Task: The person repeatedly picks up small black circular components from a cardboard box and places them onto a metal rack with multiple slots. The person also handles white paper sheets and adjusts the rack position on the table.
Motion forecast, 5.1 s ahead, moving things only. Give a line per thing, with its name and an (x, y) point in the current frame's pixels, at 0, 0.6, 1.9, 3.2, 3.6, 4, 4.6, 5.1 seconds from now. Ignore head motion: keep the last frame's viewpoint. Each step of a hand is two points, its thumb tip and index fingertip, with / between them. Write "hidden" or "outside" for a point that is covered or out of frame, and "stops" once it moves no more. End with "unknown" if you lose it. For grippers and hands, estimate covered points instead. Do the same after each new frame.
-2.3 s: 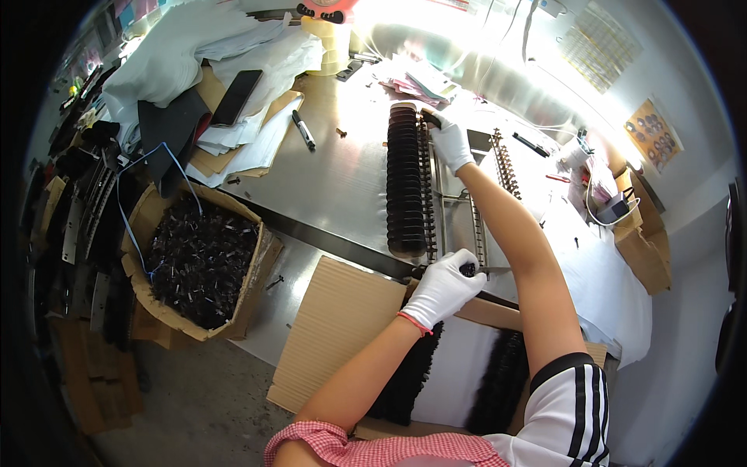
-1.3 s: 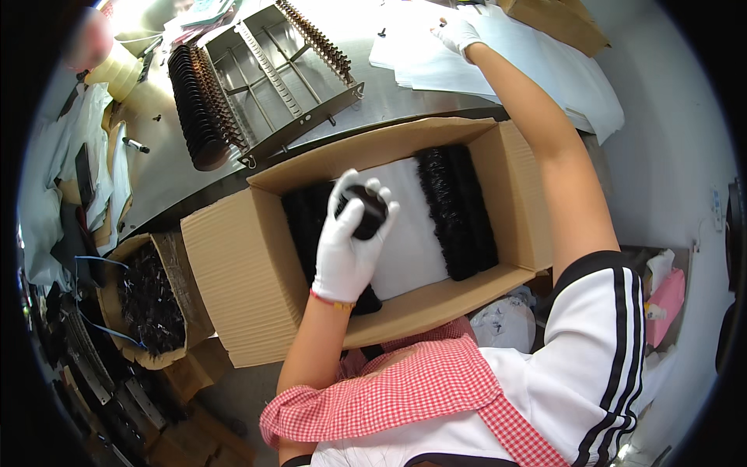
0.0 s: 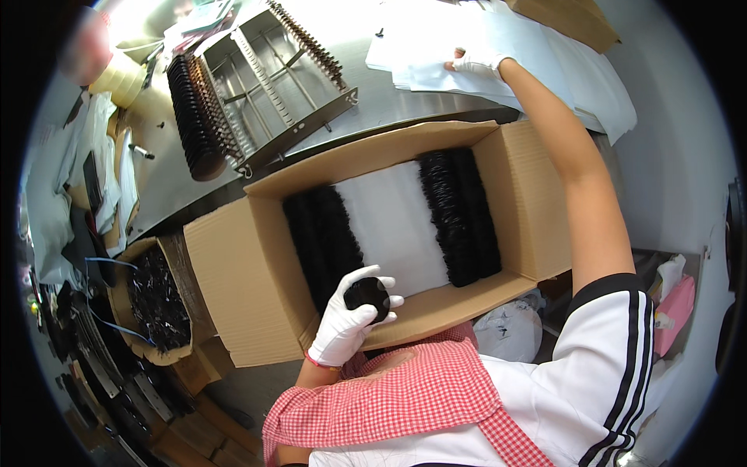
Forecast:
stack of black lenses: (366, 299) (367, 293) (336, 292) (434, 273) (430, 285) stops
white paper sheet: (479, 49) (481, 65) (473, 117) (433, 205) (425, 209) (424, 205) (412, 231) (412, 231)
left hand: (374, 307)/(373, 266) (372, 295)/(370, 259) (338, 291)/(332, 255) (418, 279)/(422, 253) (413, 292)/(416, 275) (398, 281)/(400, 260) (217, 155)/(188, 141) (229, 150)/(219, 147)
right hand: (444, 62)/(458, 57) (438, 57)/(452, 47) (459, 160)/(451, 163) (437, 277)/(436, 258) (445, 287)/(439, 277) (443, 275)/(440, 259) (261, 155)/(276, 147) (264, 153)/(273, 151)

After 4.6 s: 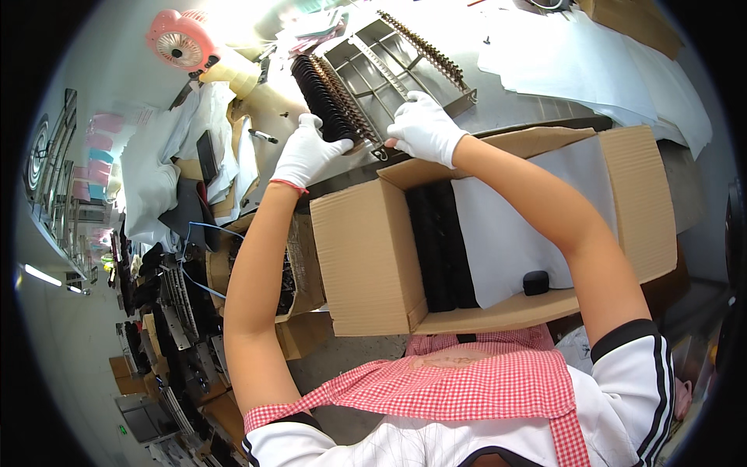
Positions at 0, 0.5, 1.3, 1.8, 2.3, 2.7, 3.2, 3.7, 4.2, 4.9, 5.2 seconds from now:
stack of black lenses: (321, 99) (322, 97) (401, 109) (404, 106) (377, 112) (406, 87) (367, 105) (399, 88) (402, 84) (351, 109) (394, 98)
left hand: (347, 143)/(317, 128) (360, 139)/(349, 136) (339, 122)/(311, 104) (340, 109)/(331, 107) (355, 121)/(355, 120) (333, 101)/(319, 96) (351, 108)/(347, 104) (320, 92)/(300, 80) (315, 86)/(309, 85) (327, 119)/(325, 112) (303, 94)/(291, 84)
right hand: (390, 146)/(403, 141) (392, 145)/(400, 144) (393, 121)/(379, 100) (400, 117)/(377, 90) (371, 129)/(358, 95) (396, 97)/(395, 83) (360, 125)/(353, 81) (392, 97)/(386, 76) (388, 93)/(384, 67) (348, 124)/(334, 85) (388, 108)/(379, 82)

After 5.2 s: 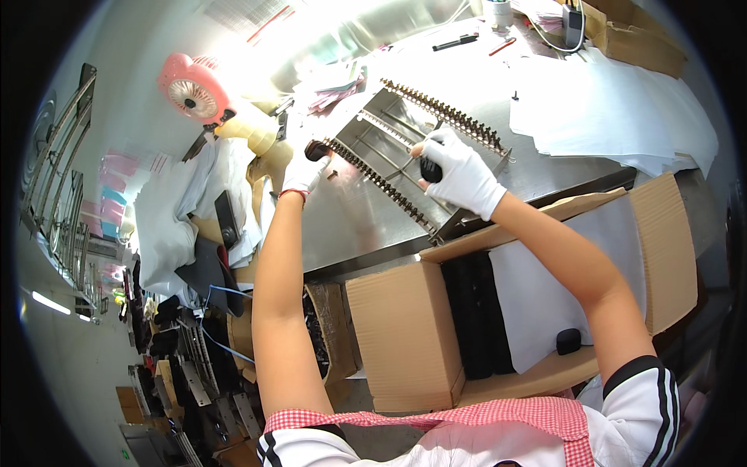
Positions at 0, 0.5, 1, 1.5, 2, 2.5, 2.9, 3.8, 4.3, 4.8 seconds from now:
metal slotted rack: (405, 154) (405, 154) (405, 154) (405, 154) (405, 154) (405, 154) (405, 154) (405, 154) (405, 154) (415, 142)
white paper sheet: (551, 294) (551, 294) (551, 294) (579, 276) (586, 271) (592, 269) (573, 273) stops
stack of black lenses: (430, 169) (429, 157) (453, 285) (486, 352) (499, 295) (524, 343) (525, 352) (528, 355) stops
left hand: (327, 158)/(314, 146) (321, 142)/(316, 134) (456, 264)/(450, 252) (496, 368)/(499, 334) (506, 307)/(504, 284) (531, 351)/(528, 333) (520, 365)/(518, 347) (515, 369)/(515, 353) (443, 337)/(448, 332) (291, 343)/(304, 328)
right hand: (425, 182)/(415, 154) (420, 175)/(420, 135) (445, 301)/(442, 246) (495, 310)/(496, 284) (547, 262)/(546, 258) (553, 267)/(552, 263) (549, 342)/(549, 338) (483, 329)/(483, 318) (456, 332)/(453, 323) (449, 164)/(428, 137)

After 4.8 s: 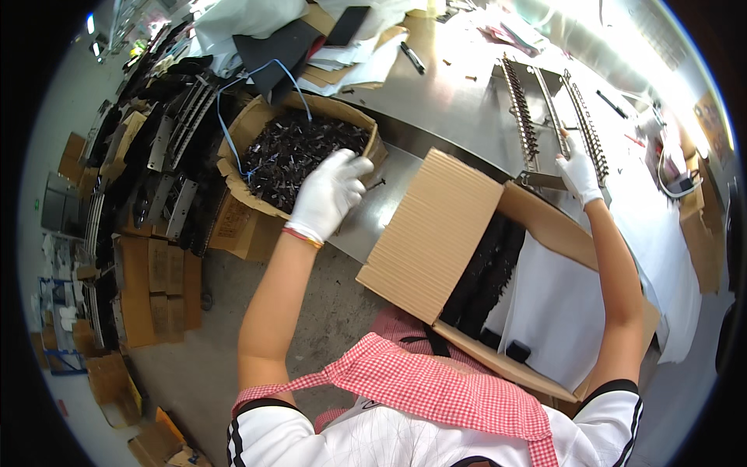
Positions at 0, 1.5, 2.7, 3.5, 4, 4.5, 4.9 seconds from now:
metal slotted rack: (551, 123) (300, 130) (512, 225) hidden hidden hidden hidden
left hand: (338, 154)/(358, 152) (283, 144)/(288, 92) (458, 225)/(501, 158) (612, 97)/(615, 73) (509, 256)/(513, 245) (463, 257)/(470, 241) (317, 304)/(325, 286)
right hand: (559, 157)/(561, 129) (394, 72)/(397, 81) (662, 332)/(647, 334) unknown

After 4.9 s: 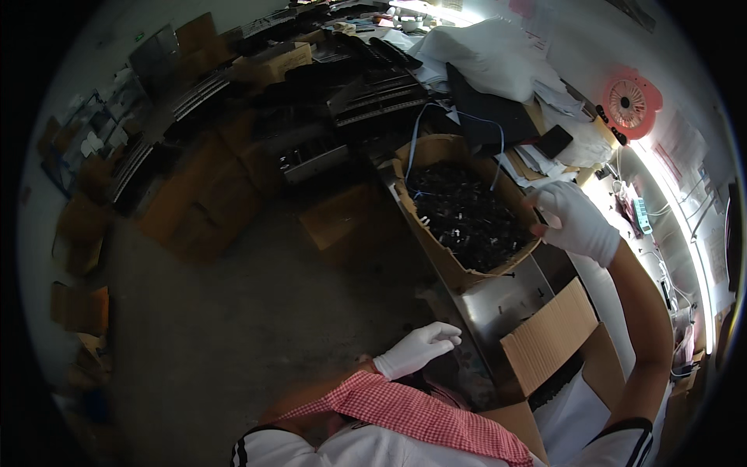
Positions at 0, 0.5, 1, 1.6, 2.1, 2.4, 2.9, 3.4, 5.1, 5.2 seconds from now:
metal rack of black lenses: (373, 91) (373, 91) (284, 81) (286, 71) (326, 106) (543, 206) (672, 288) (647, 272) (630, 274) (630, 274)
left hand: (448, 345)/(457, 333) (306, 340)/(312, 334) (291, 310)/(294, 305) (283, 302)/(286, 295) (285, 118)/(309, 107) (382, 102)/(406, 101) (667, 216)/(672, 204) (660, 205)/(662, 212) (604, 327)/(615, 311) (610, 323)/(620, 305)
right hand: (539, 229)/(532, 205) (356, 104)/(357, 107) (341, 101)/(345, 106) (355, 82)/(353, 89) (441, 189)/(429, 178) (544, 302)/(525, 284) (671, 340)/(658, 326) (690, 264)/(681, 253) (632, 320)/(640, 306) (639, 323)/(647, 309)

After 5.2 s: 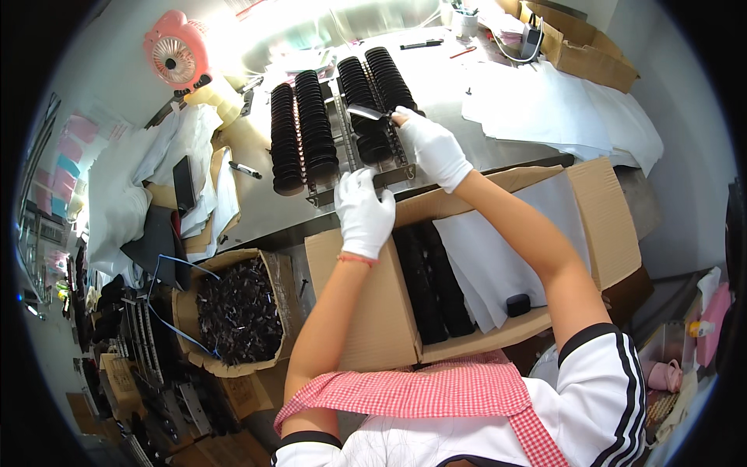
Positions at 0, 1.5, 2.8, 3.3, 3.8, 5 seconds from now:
single black lens: (366, 112) (473, 273) hidden hidden (274, 211) (272, 204)
small bunch of black lenses: hidden hidden (403, 108) (397, 116) (405, 115) (387, 88)
left hand: (389, 189)/(370, 166) (467, 291)/(460, 296) (389, 182)/(382, 169) (387, 187)/(391, 170) (268, 196)/(268, 205) (390, 182)/(392, 172)
right hand: (412, 133)/(397, 115) (485, 279)/(481, 262) (405, 115)/(405, 93) (398, 128)/(385, 101) (401, 121)/(387, 102) (388, 105)/(371, 85)

